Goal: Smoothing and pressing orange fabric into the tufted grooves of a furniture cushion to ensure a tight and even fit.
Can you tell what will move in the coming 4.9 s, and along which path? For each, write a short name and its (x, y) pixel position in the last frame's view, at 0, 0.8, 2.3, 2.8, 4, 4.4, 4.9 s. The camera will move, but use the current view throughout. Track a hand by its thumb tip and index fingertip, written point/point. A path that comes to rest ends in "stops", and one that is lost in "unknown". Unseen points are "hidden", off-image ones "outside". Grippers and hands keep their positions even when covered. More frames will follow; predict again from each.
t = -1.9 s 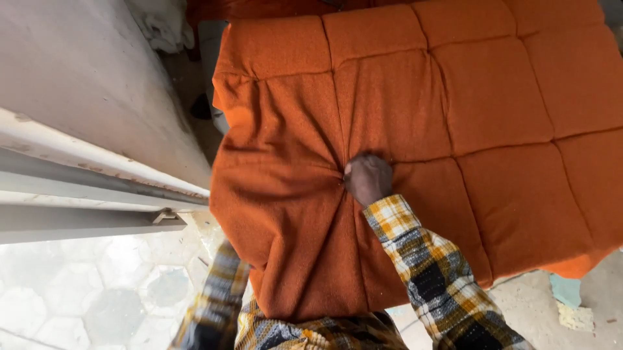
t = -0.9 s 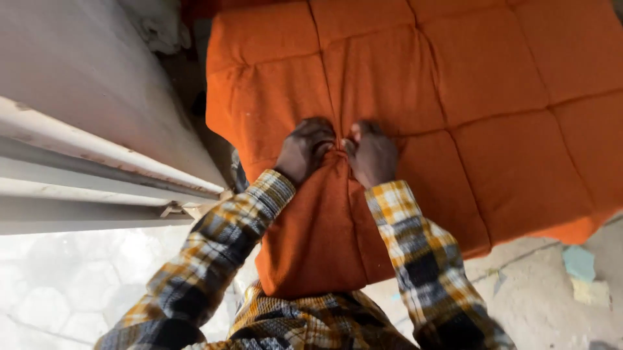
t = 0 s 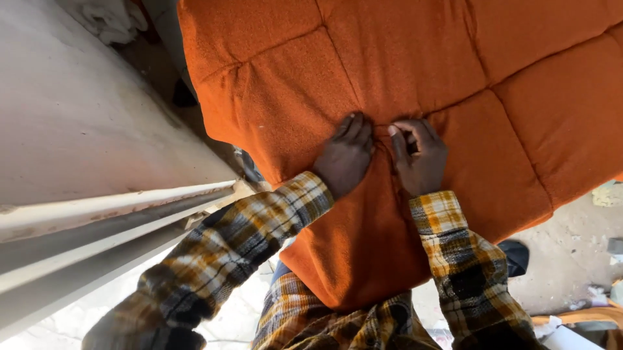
orange upholstery fabric: (438, 97) (463, 89) (405, 110) (420, 81) (429, 68) (428, 78) (432, 90)
left hand: (377, 140)/(374, 131) (385, 154)/(377, 138) (345, 117)/(357, 93) (265, 102)/(278, 84) (336, 83)/(350, 64) (347, 95)/(350, 84) (340, 95)/(350, 69)
right hand: (391, 126)/(391, 122) (400, 127)/(398, 121) (353, 133)/(360, 114) (247, 161)/(263, 122) (363, 55)/(367, 55) (350, 98)/(357, 80) (355, 116)/(365, 101)

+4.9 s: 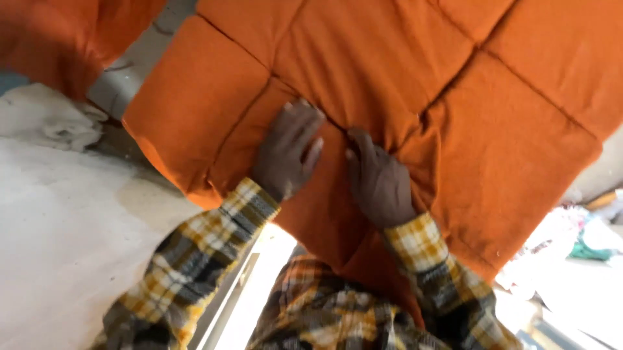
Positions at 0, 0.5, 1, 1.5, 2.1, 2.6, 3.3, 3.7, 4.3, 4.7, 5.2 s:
orange upholstery fabric: (419, 87) (401, 85) (397, 79) (401, 84) (441, 82) (432, 96) (451, 59) (454, 74) (490, 68) (471, 56) (480, 78)
left hand: (324, 134)/(322, 106) (287, 123)/(278, 89) (293, 119)/(289, 84) (313, 121)/(299, 92) (310, 99)/(290, 76) (307, 94)/(289, 78) (304, 89)/(286, 76) (364, 210)/(357, 201) (355, 194)/(350, 189) (362, 207)/(354, 189) (364, 199)/(354, 199)
right hand: (350, 150)/(352, 127) (295, 74)/(296, 61) (300, 64)/(310, 49) (318, 118)/(320, 92) (315, 134)/(319, 98) (409, 184)/(404, 169) (377, 151)/(374, 150) (387, 189)/(370, 178) (389, 188)/(379, 187) (366, 175)/(361, 176) (373, 197)/(366, 192)

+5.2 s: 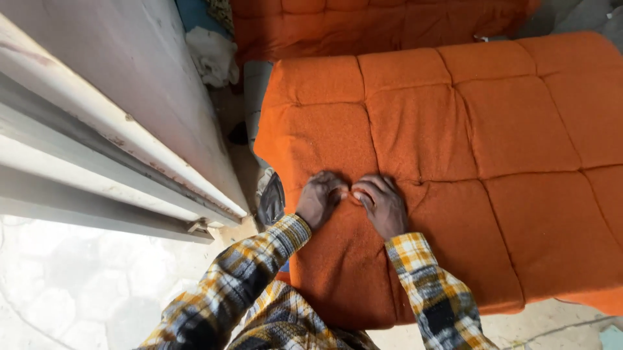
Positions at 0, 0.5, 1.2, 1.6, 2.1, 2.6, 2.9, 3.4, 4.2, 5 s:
orange upholstery fabric: (462, 165) (464, 169) (462, 171) (462, 164) (447, 164) (452, 166) (456, 166) (454, 163) (457, 169) (440, 160)
left hand: (348, 193)/(342, 191) (352, 191)/(348, 190) (341, 197)/(342, 198) (315, 196)/(316, 182) (301, 192)/(302, 184) (297, 200)/(299, 201) (295, 203)/(300, 201) (309, 196)/(309, 198) (286, 204)/(304, 200) (320, 146)/(306, 123)
right hand: (356, 192)/(354, 187) (361, 193)/(353, 191) (360, 196)/(355, 193) (360, 194)/(354, 187) (314, 192)/(313, 188) (322, 202)/(320, 195) (327, 202)/(325, 202) (328, 197)/(327, 198) (377, 188)/(375, 184) (356, 172)/(352, 162)

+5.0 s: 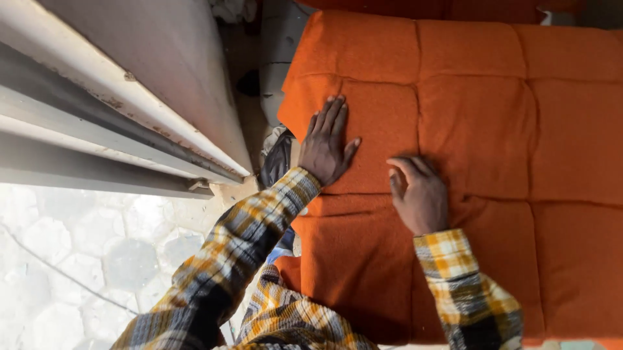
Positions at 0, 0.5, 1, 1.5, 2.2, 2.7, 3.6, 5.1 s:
orange upholstery fabric: (501, 185) (484, 163) (486, 166) (511, 180) (531, 195) (535, 199) (545, 216) (577, 244)
left hand: (358, 138)/(345, 107) (333, 77)/(338, 72) (335, 76)/(341, 84) (316, 88)/(336, 79) (372, 197)/(366, 185) (374, 207)/(368, 192) (380, 214)/(372, 200) outside/(427, 347)
right hand: (392, 173)/(389, 161) (345, 83)/(343, 71) (346, 84)/(341, 84) (402, 91)/(395, 82) (391, 192)/(403, 177) (395, 210)/(400, 197) outside (478, 253)/(457, 246)

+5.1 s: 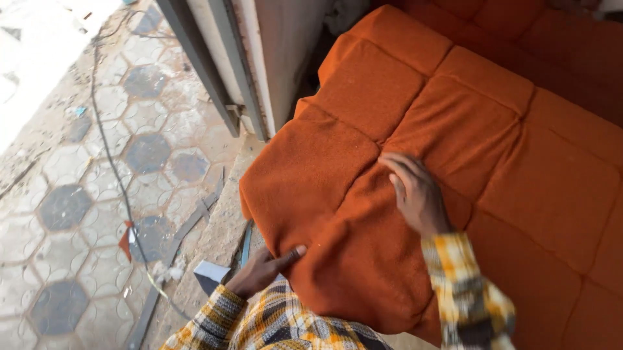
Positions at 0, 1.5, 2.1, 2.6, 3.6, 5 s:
orange upholstery fabric: (467, 190) (467, 170) (452, 165) (476, 196) (465, 193) (468, 189)
left hand: (301, 247)/(309, 241) (316, 240)/(308, 253) (321, 235)/(313, 240) (286, 241)/(295, 253) (314, 246)/(302, 265) (296, 262)/(290, 281)
right hand: (390, 174)/(378, 162) (373, 164)/(368, 161) (360, 194)/(348, 184) (353, 197)/(343, 187) (343, 219)/(339, 212) (369, 157)/(374, 150)

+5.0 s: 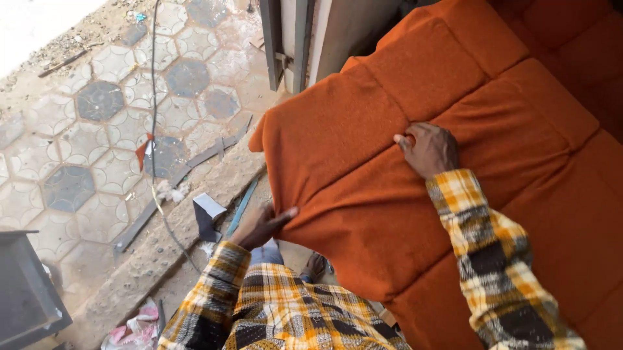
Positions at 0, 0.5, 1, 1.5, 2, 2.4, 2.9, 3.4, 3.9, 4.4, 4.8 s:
orange upholstery fabric: (492, 194) (442, 156) (509, 169) (528, 192) (535, 196) (517, 186) (511, 179) (514, 174) (516, 185) (504, 200) (514, 189)
left hand: (292, 212)/(280, 229) (244, 134)/(245, 137) (366, 86)/(368, 90) (428, 160)/(439, 145) (434, 162)/(446, 145) (432, 168)/(433, 158) (421, 168)/(422, 156) (424, 168)/(420, 150) (406, 141)/(411, 151) (410, 128)/(413, 139) (407, 128)/(421, 135)
right hand: (399, 138)/(406, 134) (316, 77)/(331, 56) (224, 162)/(230, 160) (459, 201)/(470, 185) (451, 169)/(451, 171) (448, 164)/(448, 162) (453, 179)/(444, 160) (463, 173)/(443, 173) (488, 218)/(472, 204) (457, 235)/(463, 225) (393, 283)/(409, 284)

